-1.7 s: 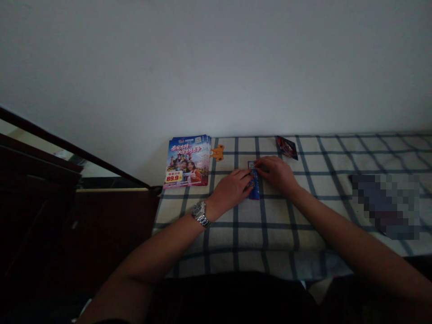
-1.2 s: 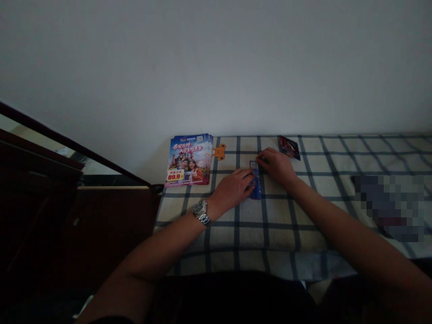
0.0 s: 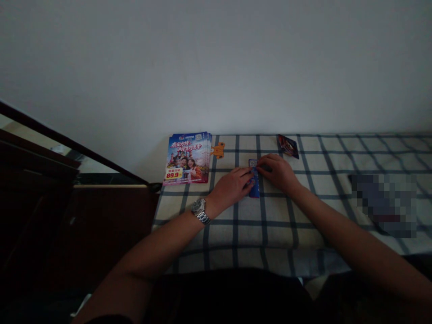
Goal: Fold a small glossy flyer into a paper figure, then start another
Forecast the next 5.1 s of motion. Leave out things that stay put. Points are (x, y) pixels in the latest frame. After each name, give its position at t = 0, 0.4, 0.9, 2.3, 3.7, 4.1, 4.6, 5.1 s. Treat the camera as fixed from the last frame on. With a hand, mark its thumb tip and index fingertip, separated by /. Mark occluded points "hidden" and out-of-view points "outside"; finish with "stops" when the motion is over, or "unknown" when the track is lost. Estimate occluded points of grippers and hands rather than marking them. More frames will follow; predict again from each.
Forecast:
small folded glossy flyer: (254, 178) (254, 178) (254, 178) (253, 178) (250, 175) stops
left hand: (253, 185)/(255, 177) (254, 184)/(256, 177) (253, 184)/(255, 177) (254, 184)/(255, 177) (249, 185)/(254, 174) (242, 181)/(251, 173) (245, 180)/(249, 171) (246, 179)/(250, 174)
right hand: (258, 168)/(257, 168) (259, 175)/(256, 171) (260, 183)/(255, 172) (260, 190)/(256, 179) (257, 190)/(252, 182) (257, 180)/(251, 174) stops

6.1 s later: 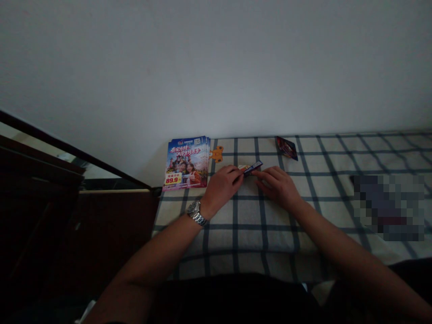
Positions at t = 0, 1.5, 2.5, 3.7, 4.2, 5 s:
small folded glossy flyer: (246, 171) (250, 171) (247, 176) (249, 176) (250, 177) (249, 180)
left hand: (243, 177)/(244, 175) (246, 182)/(248, 181) (242, 178)/(244, 180) (240, 178)/(245, 164) (241, 177)/(243, 173) (239, 178)/(245, 171)
right hand: (258, 183)/(250, 174) (256, 184)/(251, 183) (255, 185)/(248, 178) (258, 181)/(253, 179) (257, 180)/(261, 172) (261, 178)/(255, 172)

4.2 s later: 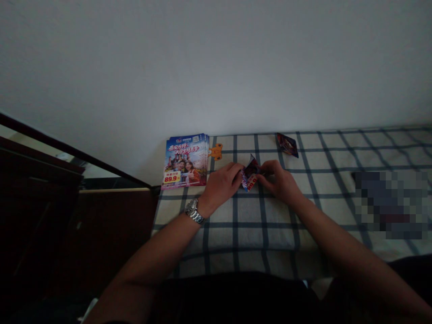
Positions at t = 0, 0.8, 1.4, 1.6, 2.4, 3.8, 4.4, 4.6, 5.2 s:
small folded glossy flyer: (250, 175) (249, 178) (248, 179) (248, 179) (251, 179) (255, 185) (254, 187) stops
left hand: (241, 174)/(243, 171) (239, 176)/(245, 169) (239, 180)/(248, 173) (239, 181)/(249, 173) (243, 172)/(243, 167) (248, 176)/(245, 181) (248, 177)/(246, 182) (248, 177)/(245, 182) (251, 180)/(249, 183)
right hand: (257, 177)/(261, 169) (261, 176)/(255, 169) (262, 177)/(255, 173) (261, 175)/(256, 173) (263, 175)/(257, 172) (261, 178)/(258, 171) (257, 177)/(256, 181) stops

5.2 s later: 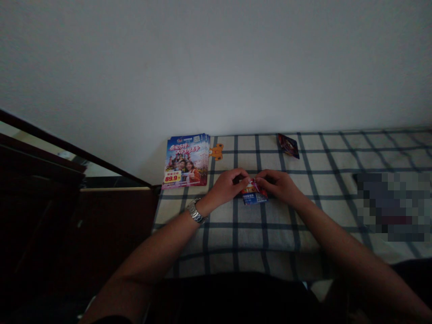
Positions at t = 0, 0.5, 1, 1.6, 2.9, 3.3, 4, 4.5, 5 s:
small folded glossy flyer: (254, 190) (254, 191) (254, 190) (254, 190) (253, 191) (251, 196) (249, 182) stops
left hand: (252, 180)/(249, 183) (253, 182)/(251, 185) (252, 180)/(249, 183) (252, 180)/(250, 183) (252, 180)/(250, 181) (253, 182)/(250, 185) (243, 169)/(241, 172) (243, 172)/(241, 170) (250, 180)/(252, 175)
right hand: (256, 180)/(256, 184) (255, 182)/(256, 186) (256, 179)/(258, 186) (258, 179)/(259, 187) (257, 182)/(257, 186) (254, 188)/(254, 190) (262, 175)/(258, 172) stops

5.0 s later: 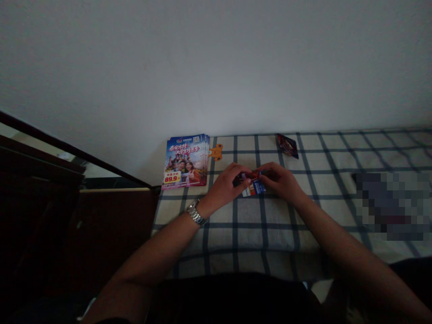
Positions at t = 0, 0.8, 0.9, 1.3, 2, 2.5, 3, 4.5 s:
right hand: (259, 177)/(257, 172) (256, 180)/(256, 171) (255, 181)/(254, 171) (253, 183)/(251, 172) (256, 181)/(248, 172) (254, 182)/(246, 175) (253, 183)/(248, 178) (258, 179)/(254, 176)

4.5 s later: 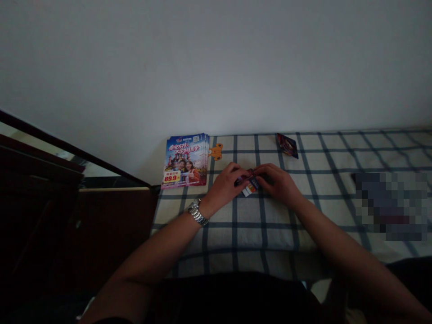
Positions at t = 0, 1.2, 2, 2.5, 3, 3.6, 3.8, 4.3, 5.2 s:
left hand: (249, 182)/(250, 176) (253, 194)/(254, 181) (248, 180)/(251, 177) (246, 175)/(248, 171) (242, 174)/(241, 168) (247, 178)/(248, 166) (249, 182)/(251, 171) (248, 178)/(248, 172) (245, 177)/(245, 173)
right hand: (258, 178)/(253, 175) (257, 180)/(252, 177) (258, 179)/(255, 176) (258, 179)/(254, 174) (258, 177)/(256, 165) (258, 175)/(258, 169) (257, 177)/(256, 171) (255, 176)/(257, 172) (254, 181)/(248, 173)

